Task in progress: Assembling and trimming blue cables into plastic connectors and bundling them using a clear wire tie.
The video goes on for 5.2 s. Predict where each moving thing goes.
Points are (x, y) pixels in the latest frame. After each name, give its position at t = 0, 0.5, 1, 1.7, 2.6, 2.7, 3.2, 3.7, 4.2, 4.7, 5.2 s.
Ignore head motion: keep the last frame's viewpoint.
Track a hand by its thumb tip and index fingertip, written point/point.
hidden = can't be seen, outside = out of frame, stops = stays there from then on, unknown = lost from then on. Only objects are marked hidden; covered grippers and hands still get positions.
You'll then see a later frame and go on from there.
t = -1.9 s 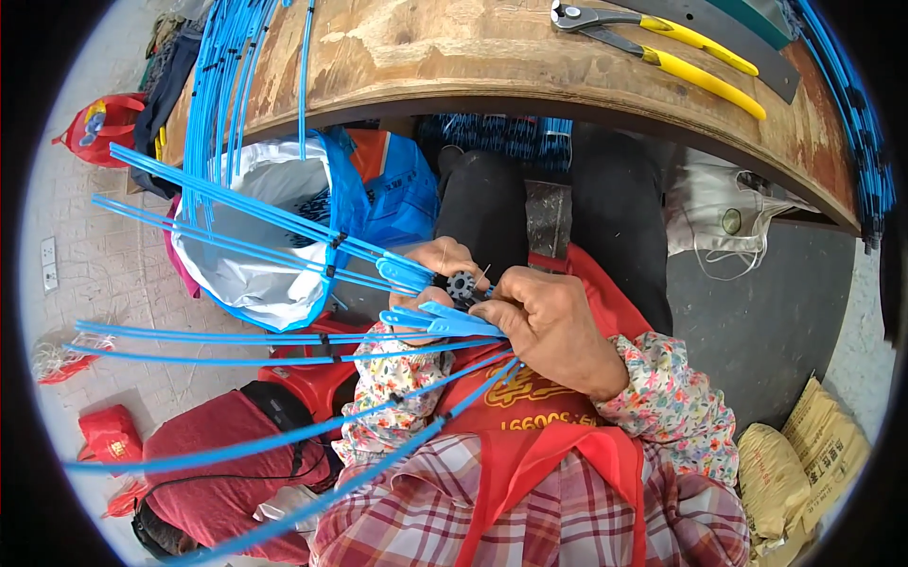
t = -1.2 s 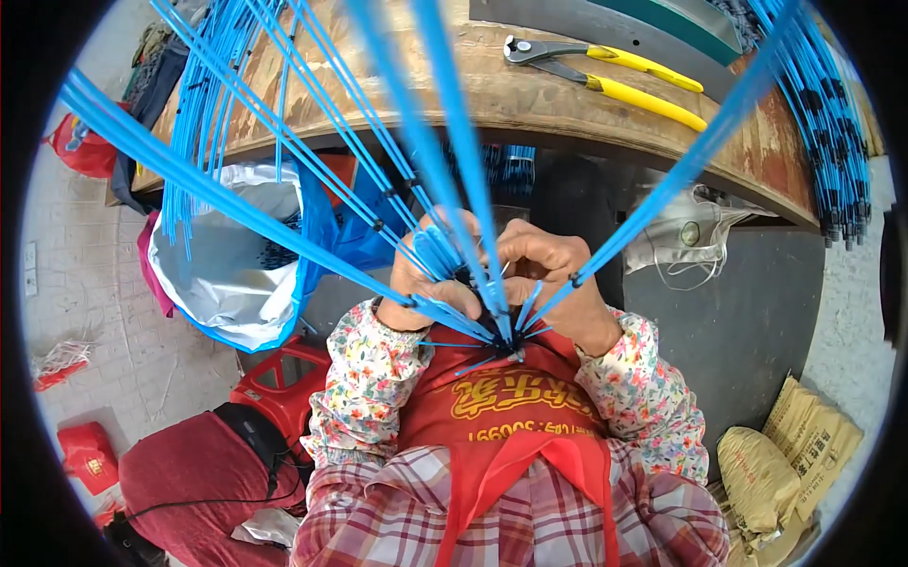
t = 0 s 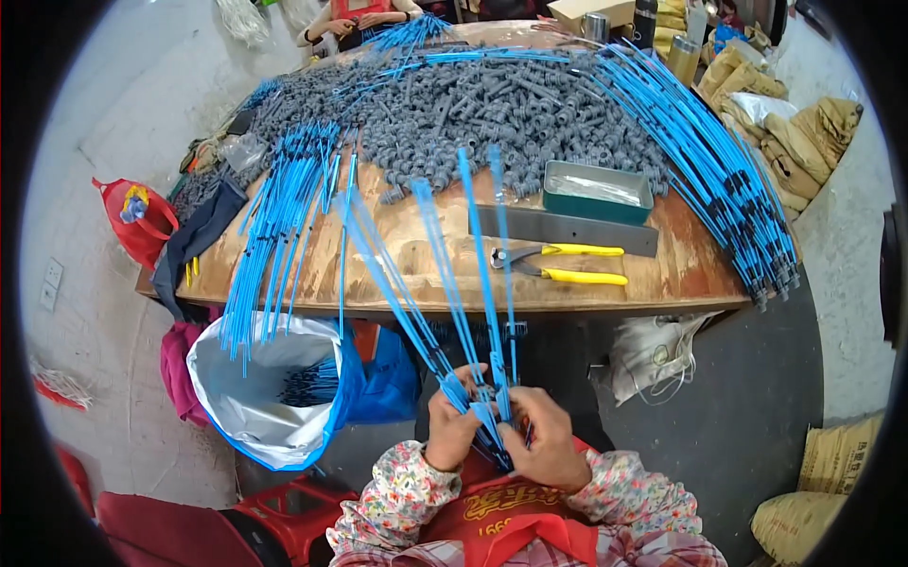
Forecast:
blue rib assembly with gray hub: (471, 386) (490, 385) (523, 374) (523, 386) (553, 414) (569, 421) (598, 441) (590, 453) (579, 446) (552, 351) (506, 351)
left hand: (491, 402)/(478, 365) (504, 420)/(489, 378) (507, 427)/(501, 389) (505, 423)/(498, 407) (510, 423)/(527, 414) (530, 441)/(543, 432) (561, 459)/(552, 461) (555, 463)/(546, 462) (541, 443)/(526, 442) (510, 418)/(504, 404) (511, 413)/(494, 377)
right hand: (514, 415)/(512, 393) (508, 420)/(503, 394) (519, 393)/(519, 374) (518, 416)/(521, 389) (545, 425)/(547, 401) (557, 434)/(557, 405) (566, 455)/(578, 434) (568, 475)/(574, 449) (552, 469)/(551, 445) (538, 370)/(548, 356) (501, 380)/(509, 356)

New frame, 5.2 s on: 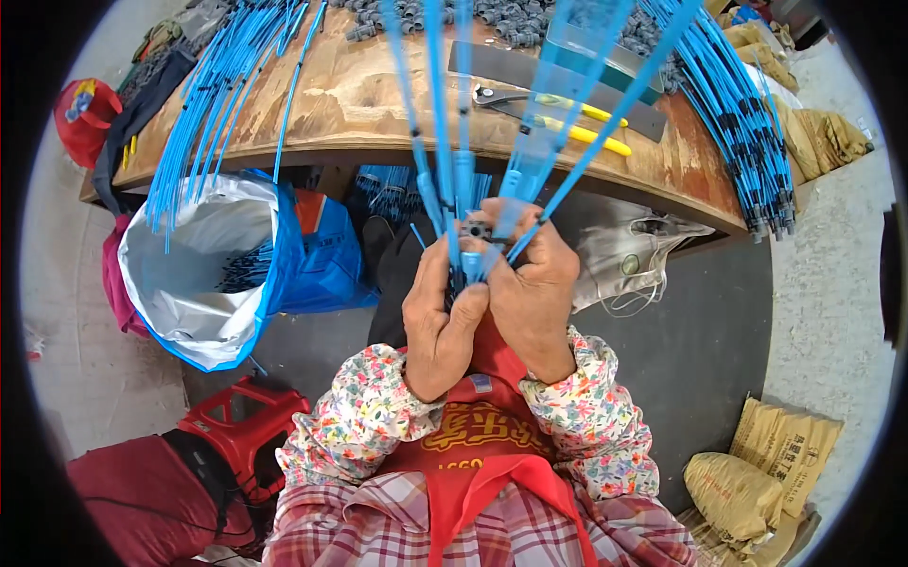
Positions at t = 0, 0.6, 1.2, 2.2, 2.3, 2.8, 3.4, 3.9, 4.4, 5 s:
blue rib assembly with gray hub: (482, 206) (424, 227) (497, 271) (373, 229) (390, 236) (420, 266) (487, 258) (477, 260) (471, 261) (467, 260)
yellow-handled cutting pliers: (546, 112) (546, 112) (546, 112) (544, 115) (552, 114) (637, 161) (553, 298) (550, 301) (556, 315) (552, 313)
left hand: (483, 287)/(463, 239) (447, 255)/(451, 243) (492, 324)/(496, 296) (411, 260)/(416, 253) (415, 266)/(420, 259) (443, 309)/(459, 273) (510, 307)/(507, 270) (502, 306)/(498, 275) (490, 313)/(491, 281) (484, 313)/(488, 278)
right hand: (473, 243)/(486, 213) (488, 315)/(486, 280) (511, 302)/(507, 278) (570, 130)/(583, 116) (570, 140)/(584, 122) (610, 212)/(617, 208) (573, 322)/(549, 272) (568, 318)/(543, 271) (586, 338)/(572, 304) (576, 338)/(573, 306)

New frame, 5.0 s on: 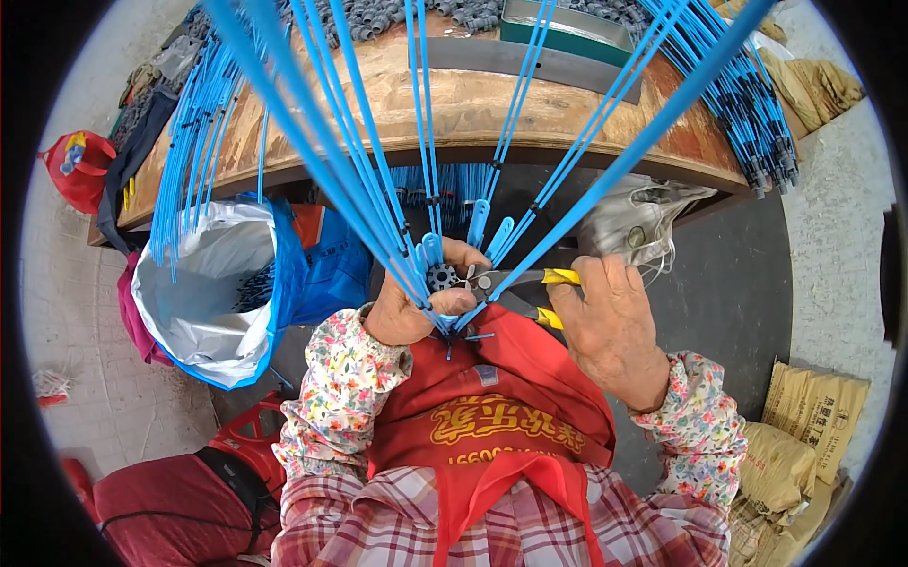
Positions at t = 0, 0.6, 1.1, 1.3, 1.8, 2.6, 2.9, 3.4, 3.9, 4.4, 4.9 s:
blue rib assembly with gray hub: (451, 252) (461, 291) (440, 267) (428, 275) (398, 272) (387, 291) (393, 279) (398, 299) (373, 245) (350, 238) (400, 131)
yellow-handled cutting pliers: (545, 296) (537, 371) (530, 313) (520, 357) (509, 316) (488, 362) (482, 361) (512, 357) (496, 304) (521, 102) (527, 97)
left hand: (473, 303)/(476, 267) (478, 347)/(495, 307) (462, 314)/(468, 281) (456, 326)/(470, 295) (429, 319)/(447, 287) (414, 344)/(433, 294) (419, 324)/(442, 287) (431, 354)/(447, 309) (425, 261)/(426, 243) (370, 248)/(370, 235) (366, 108)/(419, 69)
right hand: (574, 319)/(567, 286) (553, 431)/(533, 399) (533, 389)/(527, 351) (530, 410)/(519, 385) (526, 369)/(531, 331) (509, 382)/(515, 392) (495, 382)/(502, 395) (524, 386)/(529, 384) (508, 341)/(533, 317) (528, 148)/(540, 106) (502, 300)/(537, 207)

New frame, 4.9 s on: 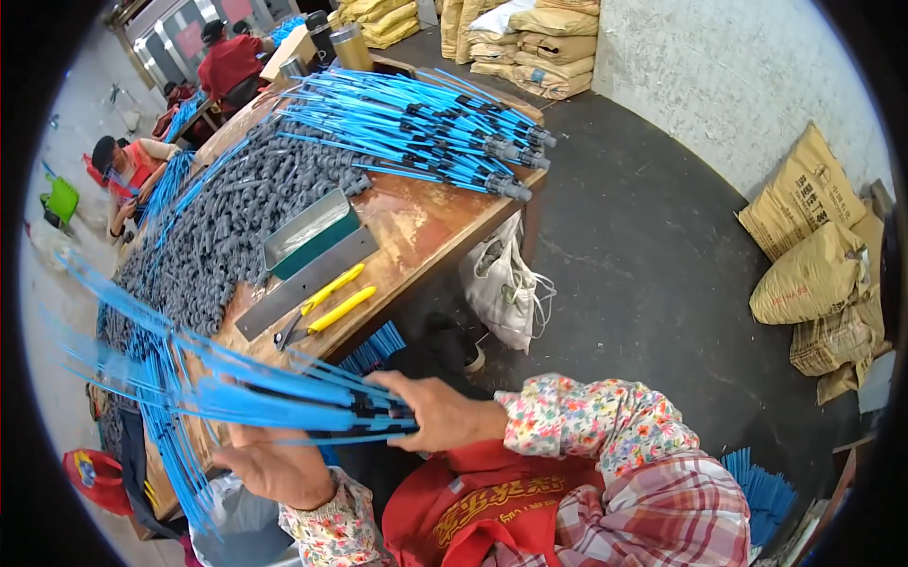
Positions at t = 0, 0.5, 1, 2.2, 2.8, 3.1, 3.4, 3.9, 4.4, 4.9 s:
blue rib assembly with gray hub: (263, 400) outside (422, 90) hidden hidden hidden hidden hidden hidden hidden
large bundle of blue rib assemblies: (411, 128) (411, 128) (411, 128) (432, 122) (438, 129) (445, 154) stops
translucent white tie strap: hidden hidden hidden hidden hidden hidden (547, 296) (591, 292) (563, 341) (527, 356)
left hand: (226, 421)/(233, 380) (382, 223)/(382, 206) (439, 178)/(411, 171) (467, 153)/(442, 168) (468, 158)/(434, 162) (464, 256)/(449, 241) (454, 357)/(450, 351) (524, 409)/(530, 419) (544, 411)/(585, 421) (460, 430)/(497, 444)
right hand: (398, 449)/(372, 379) (479, 76)/(485, 53) (457, 125)/(470, 105) (533, 109)/(536, 97) (573, 151)/(580, 128) (577, 261)/(572, 262) (553, 295)/(555, 291) (602, 311)/(591, 323) (610, 405)/(611, 410) (629, 334)/(575, 340)

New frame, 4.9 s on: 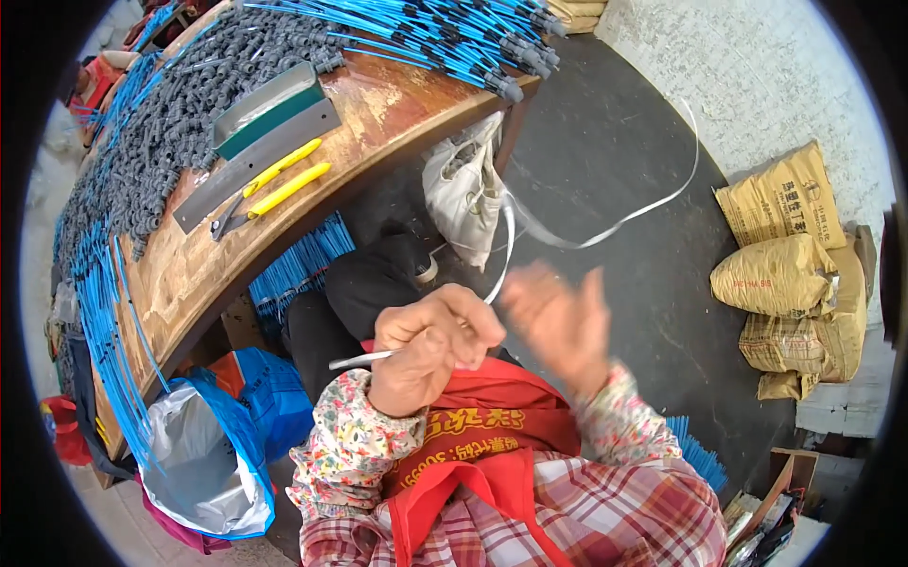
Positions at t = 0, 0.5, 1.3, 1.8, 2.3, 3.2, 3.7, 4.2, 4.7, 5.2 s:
large bundle of blue rib assemblies: (426, 28) (426, 28) (385, 27) (451, 36) (450, 149) (416, 177) (428, 162) outside outside (182, 345)
translucent white tie strap: (506, 255) (453, 82) (416, 36) (493, 71) (476, 300) (461, 305) (474, 300) (485, 106) (424, 39) (439, 174)
left hand: (415, 341)/(457, 365) (326, 117)/(391, 115) (378, 49)/(391, 41) (397, 64)/(427, 55) (384, 248)/(407, 222) (340, 254)/(369, 235) (405, 232)/(426, 230) outside outside (222, 253)/(248, 114)
right hand: (609, 262)/(550, 256) outside outside (519, 11)/(515, 34) (522, 207)/(501, 223) (519, 185)/(485, 203) (495, 196)/(467, 212) outside outside (234, 221)/(230, 155)

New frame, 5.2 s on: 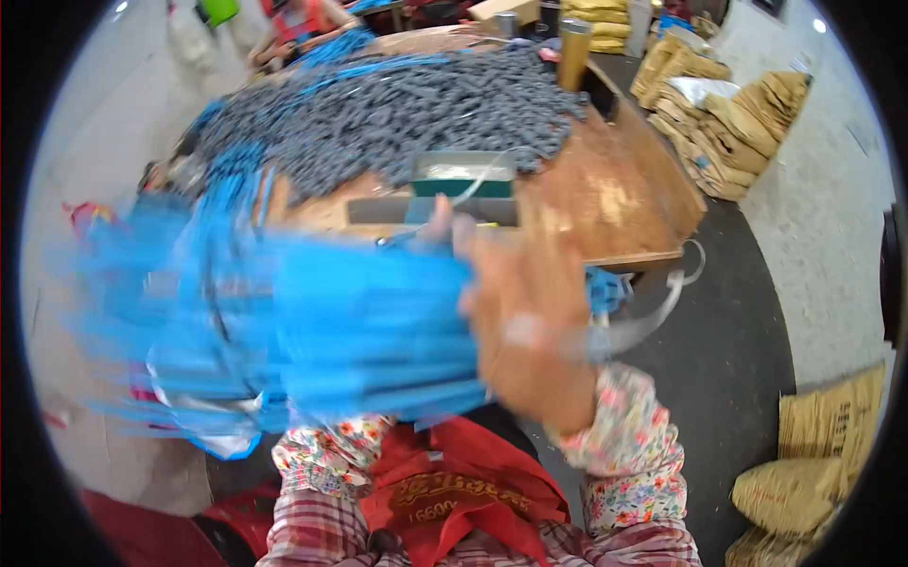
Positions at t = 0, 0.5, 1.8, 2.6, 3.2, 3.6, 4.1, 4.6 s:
large bundle of blue rib assemblies: (348, 319) (337, 509) (349, 503) (359, 467) (358, 410) (365, 426) (379, 442) (377, 428)
translucent white tie strap: (596, 337) (470, 465) (422, 495) (425, 447) (400, 423) (396, 437) (403, 445) (405, 439)
left hand: (447, 300)/(514, 236) (408, 435)/(436, 465) (420, 441)/(432, 444) (448, 456)/(448, 466) (397, 468)/(416, 467) (379, 428)/(382, 441) (396, 447)/(395, 446) (402, 403)/(401, 403)
right hand: (463, 286)/(472, 235) (394, 515)/(395, 476) outside (396, 503)/(409, 505) (359, 342)/(376, 359) (382, 365)/(385, 377) (406, 499)/(409, 499) (437, 475)/(434, 486)

